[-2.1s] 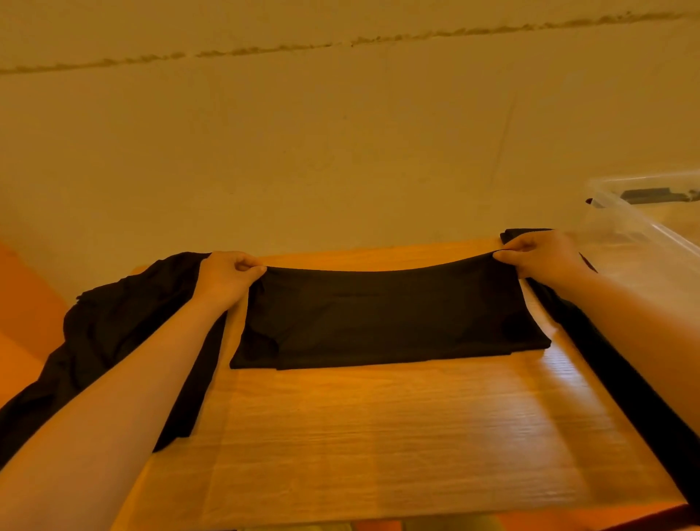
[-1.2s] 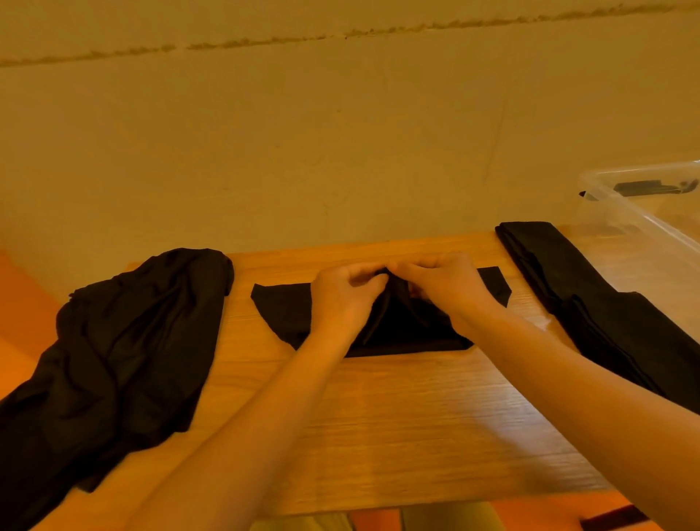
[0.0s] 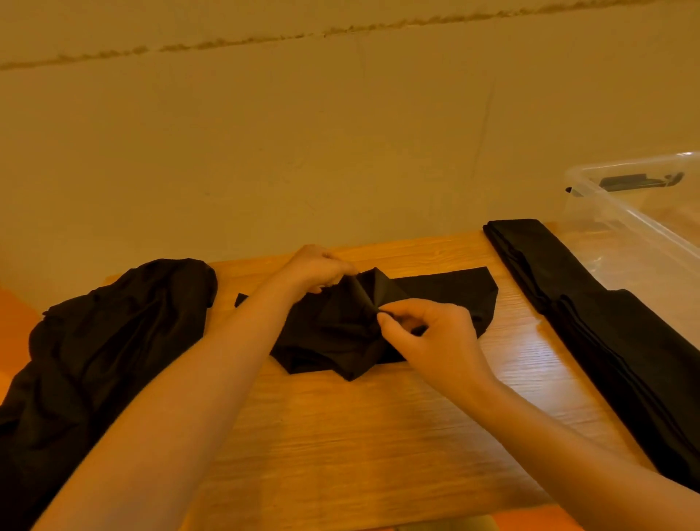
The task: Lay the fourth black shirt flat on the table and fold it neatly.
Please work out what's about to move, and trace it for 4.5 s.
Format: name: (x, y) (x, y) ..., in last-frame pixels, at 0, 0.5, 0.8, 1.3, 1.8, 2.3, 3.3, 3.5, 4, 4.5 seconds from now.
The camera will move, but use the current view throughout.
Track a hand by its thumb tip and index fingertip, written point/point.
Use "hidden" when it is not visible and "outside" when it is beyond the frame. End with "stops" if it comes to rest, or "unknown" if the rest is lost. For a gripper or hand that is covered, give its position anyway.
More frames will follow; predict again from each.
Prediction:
black sleeveless shirt: (363, 320) (372, 315) (365, 316) (374, 195) (371, 160) (360, 178) (357, 328) (357, 323) (360, 353) (371, 364)
left hand: (357, 270)/(348, 275) (361, 269)/(355, 267) (342, 256)/(344, 256) (299, 90)/(302, 98) (271, 25)/(264, 27) (272, 46)/(263, 53) (297, 415)/(299, 399) (294, 402)/(295, 388) (310, 383)/(312, 363) (369, 424)/(347, 351)
right hand: (382, 318)/(374, 309) (393, 323)/(387, 309) (423, 314)/(418, 304) (489, 137)/(482, 131) (492, 16)/(475, 27) (455, 37)/(438, 51) (446, 393)/(434, 374) (450, 379)/(431, 361) (424, 370)/(411, 347) (411, 419)/(420, 346)

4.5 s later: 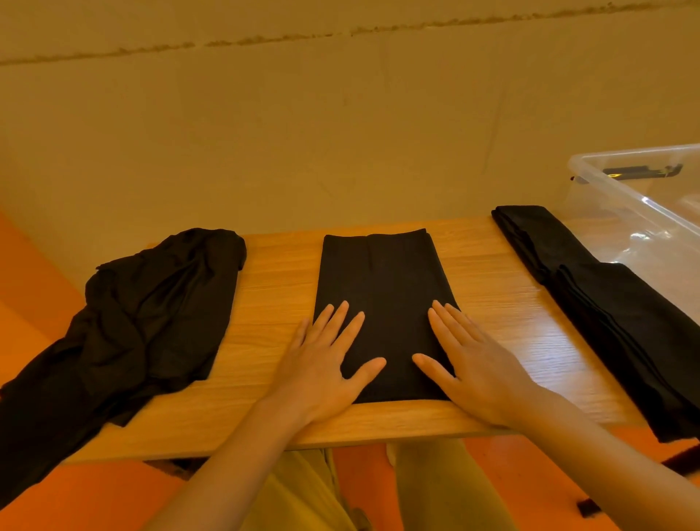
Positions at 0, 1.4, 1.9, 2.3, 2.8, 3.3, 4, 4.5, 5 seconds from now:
black sleeveless shirt: (385, 312) (393, 314) (388, 311) (388, 320) (397, 363) (407, 368) (395, 330) (395, 329) (397, 317)
left hand: (382, 358)/(363, 305) (363, 246)/(341, 228) (375, 293)/(373, 262) (357, 404)/(360, 345) (332, 450)/(342, 415) (321, 391)/(336, 379) (328, 316)/(315, 308) (386, 347)/(361, 303) (348, 267)/(344, 246)
right hand: (419, 356)/(429, 301) (400, 240)/(420, 220) (389, 285)/(385, 254) (444, 402)/(421, 344) (475, 454)/(451, 417) (506, 389)/(489, 373) (457, 314)/(470, 296) (426, 351)/(436, 300) (428, 260)/(423, 242)

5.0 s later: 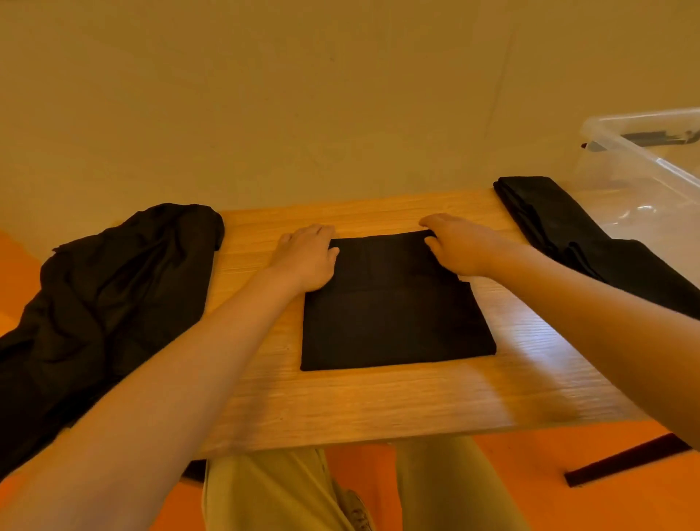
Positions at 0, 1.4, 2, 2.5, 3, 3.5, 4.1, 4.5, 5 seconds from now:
black sleeveless shirt: (390, 301) (395, 334) (393, 328) (406, 332) (399, 323) (405, 320) (494, 214) (552, 178) (560, 196)
left hand: (337, 247)/(332, 223) (332, 360)/(341, 349) (398, 325)/(381, 276) (388, 336)/(387, 283) (344, 297)/(324, 265) (347, 292)/(339, 281) (449, 182)/(446, 162) (529, 150)/(532, 132) (549, 170)/(555, 148)
right hand: (425, 239)/(420, 217) (479, 339)/(467, 326) (405, 321)/(395, 275) (436, 335)/(426, 282) (454, 324)/(468, 281) (457, 313)/(466, 299) (540, 226)/(552, 214) (584, 201)/(601, 189) (583, 227)/(595, 216)

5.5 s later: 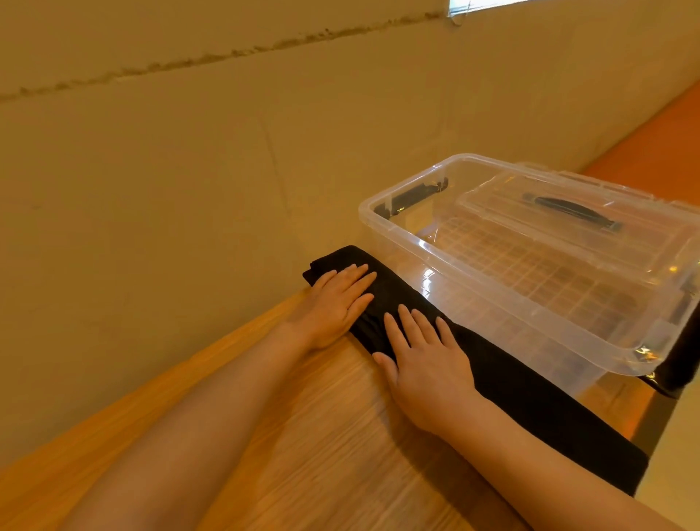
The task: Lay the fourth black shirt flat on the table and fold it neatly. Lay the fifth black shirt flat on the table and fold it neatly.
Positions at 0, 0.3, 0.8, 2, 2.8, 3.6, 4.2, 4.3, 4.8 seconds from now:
black sleeveless shirt: (377, 293) (376, 293) (368, 277) stops
left hand: (367, 294)/(373, 269) (363, 297)/(364, 272) (286, 422)/(282, 386) outside outside outside outside outside outside

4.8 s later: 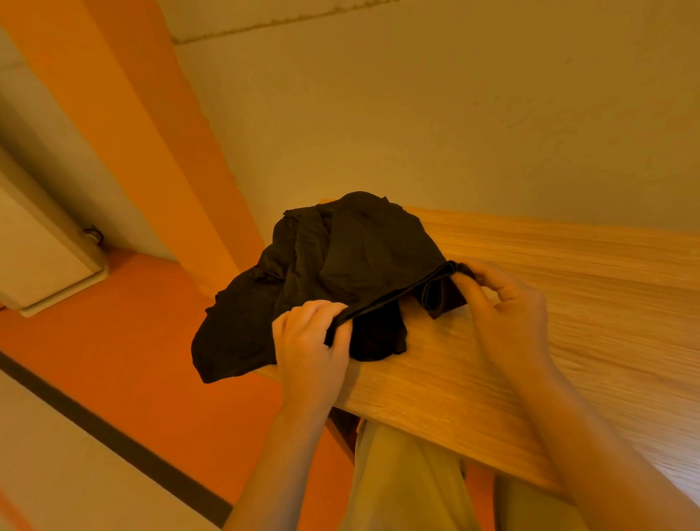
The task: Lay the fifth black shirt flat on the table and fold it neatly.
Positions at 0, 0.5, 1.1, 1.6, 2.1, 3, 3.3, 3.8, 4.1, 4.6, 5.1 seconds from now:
black sleeveless shirt: (355, 263) (358, 261) (360, 268) (359, 270) (360, 259) (525, 219) (552, 162) (587, 118) (590, 111) (600, 195) (560, 303)
left hand: (346, 314)/(348, 307) (387, 311)/(383, 307) (367, 321)/(377, 309) (393, 361)/(387, 350) (363, 304)/(371, 295) (668, 42)/(667, 50) outside outside outside (435, 115)/(449, 104) (397, 356)/(411, 348)
right hand: (456, 278)/(453, 249) (429, 299)/(419, 280) (445, 290)/(442, 264) (443, 293)/(439, 269) (450, 290)/(440, 263) outside/(684, 47) outside outside outside outside outside

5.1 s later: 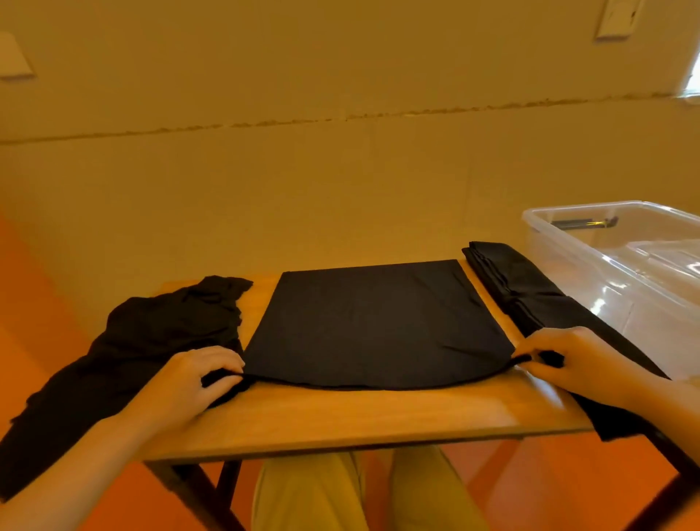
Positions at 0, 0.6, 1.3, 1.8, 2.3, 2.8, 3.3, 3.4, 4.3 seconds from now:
black sleeveless shirt: (377, 326) (379, 363) (374, 335) (372, 305) (376, 291) (369, 295) (371, 332) (372, 335) (384, 363)
left hand: (239, 386)/(249, 374) (222, 450)/(221, 446) (227, 355)/(237, 346) (252, 292)/(253, 291) (278, 246)/(276, 247) (316, 308)/(308, 287) (316, 334)/(306, 314) (318, 315)/(308, 296) (286, 328)/(289, 314)
right hand: (521, 358)/(509, 357) (540, 415)/(527, 409) (521, 334)/(511, 331) (496, 274)/(482, 278) (462, 233)/(468, 234) (414, 296)/(413, 281) (426, 319)/(428, 302) (424, 312)/(424, 289) (471, 316)/(465, 303)

